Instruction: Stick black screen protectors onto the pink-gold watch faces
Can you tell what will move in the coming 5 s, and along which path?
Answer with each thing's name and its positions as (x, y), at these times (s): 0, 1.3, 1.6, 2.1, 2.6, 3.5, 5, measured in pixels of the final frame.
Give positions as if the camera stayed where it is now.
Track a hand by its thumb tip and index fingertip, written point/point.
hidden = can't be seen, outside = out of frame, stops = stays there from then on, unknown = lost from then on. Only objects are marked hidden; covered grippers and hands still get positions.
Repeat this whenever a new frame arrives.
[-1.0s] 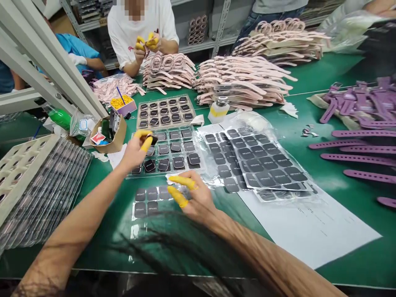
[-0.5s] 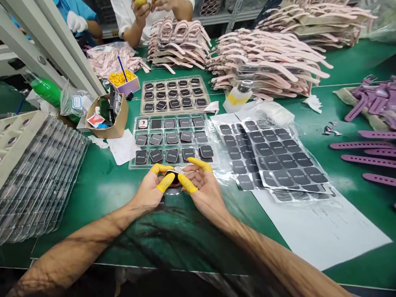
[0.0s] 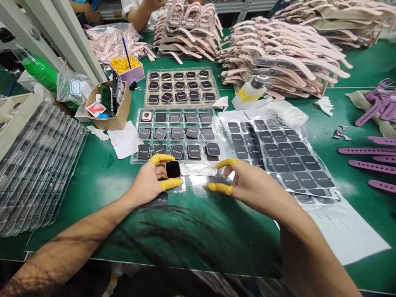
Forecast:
pink-gold watch face: (173, 169) (175, 175) (174, 174) (164, 167) (161, 167) (178, 181) (160, 118)
white wiping cloth: (199, 169) (179, 174) (203, 170) (213, 167) stops
black screen protector: hidden hidden hidden hidden (164, 210) (182, 180) (160, 118)
left hand: (184, 184)/(173, 162) (179, 190)/(176, 172) (180, 186)/(175, 168) (177, 178)/(166, 161) (175, 179)/(167, 162) (184, 192)/(183, 172) (139, 118)/(141, 116)
right hand: (209, 182)/(216, 174) (177, 173)/(178, 172) (179, 167)/(180, 168) (165, 199)/(162, 187) (176, 210)/(167, 217) (177, 182)/(183, 175) (174, 196)/(175, 199)

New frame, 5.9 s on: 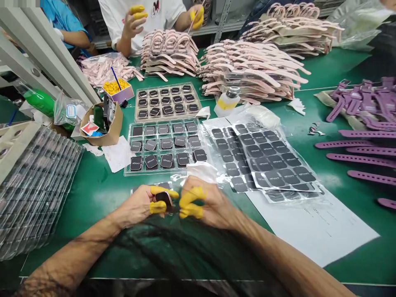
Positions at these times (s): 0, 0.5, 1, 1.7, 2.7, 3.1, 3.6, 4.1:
pink-gold watch face: (164, 200) (155, 181) (159, 180) (160, 180) (156, 176) (153, 174) stops
white wiping cloth: (202, 172) (202, 170) hidden hidden (185, 185) hidden hidden hidden
left hand: (176, 211)/(171, 201) (165, 195)/(159, 173) (166, 198)/(160, 175) (164, 194)/(160, 174) (165, 191)/(156, 170) (163, 190)/(155, 168) stops
right hand: (179, 207)/(183, 208) (208, 170)/(213, 175) unknown

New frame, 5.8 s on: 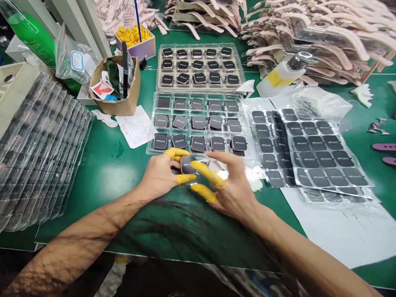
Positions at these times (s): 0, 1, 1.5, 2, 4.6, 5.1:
pink-gold watch face: (180, 104) (180, 104) (178, 102) (176, 113) (176, 54) (181, 44)
pink-gold watch face: (188, 165) (148, 100) (158, 102) (156, 112) (163, 55) (165, 44)
clear plastic watch tray: (198, 125) (198, 125) (200, 126) (208, 133) (195, 74) (209, 57)
beige tray of pink-gold watch faces: (11, 91) (11, 91) (11, 91) (11, 91) (11, 91) outside
left hand: (195, 179)/(191, 158) (160, 94)/(153, 93) unknown

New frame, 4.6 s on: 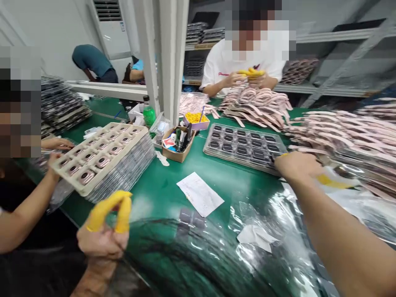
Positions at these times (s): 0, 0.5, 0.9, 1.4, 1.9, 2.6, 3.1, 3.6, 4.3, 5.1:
clear plastic watch tray: (243, 147) (249, 142) stops
beige tray of pink-gold watch faces: (100, 153) (105, 155) (105, 152) (106, 146) (229, 171) (239, 179) (239, 185) stops
pink-gold watch face: hidden hidden hidden hidden (291, 204) (289, 209) (287, 220) (289, 221) (250, 223) (234, 218)
pink-gold watch face: hidden hidden hidden hidden (256, 192) (256, 196) (257, 209) stops
white wiping cloth: (256, 237) (256, 237) (256, 237) (256, 237) (256, 237) (256, 237) (256, 237) (256, 237) (262, 241) (269, 245)
left hand: (128, 205)/(118, 190) (72, 182)/(70, 175) unknown
right hand: (281, 155)/(295, 158) (231, 224)/(227, 196) (203, 281)/(190, 254) (211, 296)/(192, 261) (258, 222)/(257, 206) (264, 238)/(253, 233) (289, 233)/(290, 240) (319, 219)/(319, 231) (254, 233)/(250, 223) (273, 247)/(281, 245)

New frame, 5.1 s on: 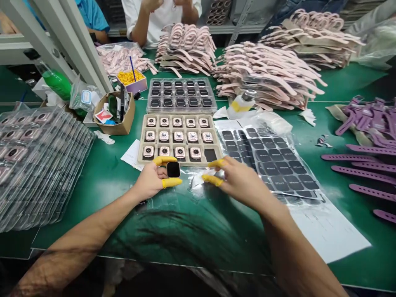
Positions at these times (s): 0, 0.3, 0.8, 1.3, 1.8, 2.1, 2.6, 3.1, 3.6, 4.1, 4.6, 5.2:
pink-gold watch face: (173, 170) (176, 177) (180, 177) (177, 180) (176, 180) (176, 178) (151, 152) (148, 149) (150, 150) (183, 183) (183, 183) (182, 180)
white wiping cloth: (204, 177) (184, 175) (193, 165) (174, 173) (168, 172) (175, 161) (201, 157) stops
black screen protector: hidden hidden hidden hidden hidden hidden hidden (163, 184) (162, 221) (183, 182) (183, 183) (182, 180)
left hand: (184, 185)/(175, 162) (182, 190)/(181, 170) (189, 192)/(180, 171) (186, 192)/(182, 175) (187, 191)/(182, 173) (193, 191)/(181, 170) (162, 158)/(153, 146) (160, 158)/(150, 143) (165, 159)/(150, 144) (187, 195)/(186, 176) (187, 194)/(186, 177) (188, 196)/(184, 173)
right hand: (209, 176)/(213, 172) (192, 176)/(194, 178) (194, 163)/(199, 170) (183, 173)/(187, 177) (182, 173)/(183, 174) (186, 169)/(187, 170) (161, 185)/(165, 175) (175, 182)/(167, 182) (172, 217)/(168, 219) (182, 184)/(189, 178) (181, 182)/(188, 178) (183, 180)/(190, 173)

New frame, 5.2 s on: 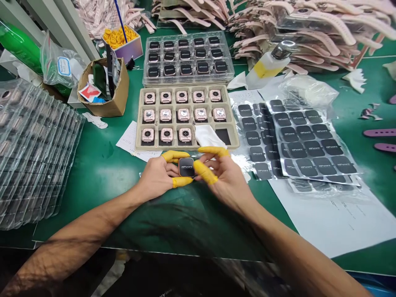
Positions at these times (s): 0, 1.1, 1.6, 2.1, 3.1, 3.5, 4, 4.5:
pink-gold watch face: (187, 167) (224, 137) stops
pink-gold watch face: hidden (213, 132) (218, 142) (183, 169) (185, 166) (184, 167) (190, 174) hidden
black screen protector: (187, 167) (224, 137) stops
left hand: (194, 186)/(189, 160) (206, 133)/(206, 128) (204, 143)/(202, 138) (200, 187)/(185, 168) (189, 180)/(187, 152) (194, 185)/(189, 158) (198, 198)/(192, 165) unknown
right hand: (188, 169)/(197, 159) (223, 148)/(220, 145) (232, 144)/(231, 125) (195, 174)/(191, 170) (185, 174)/(196, 174) (183, 173)/(192, 174) (185, 193)/(195, 180) unknown

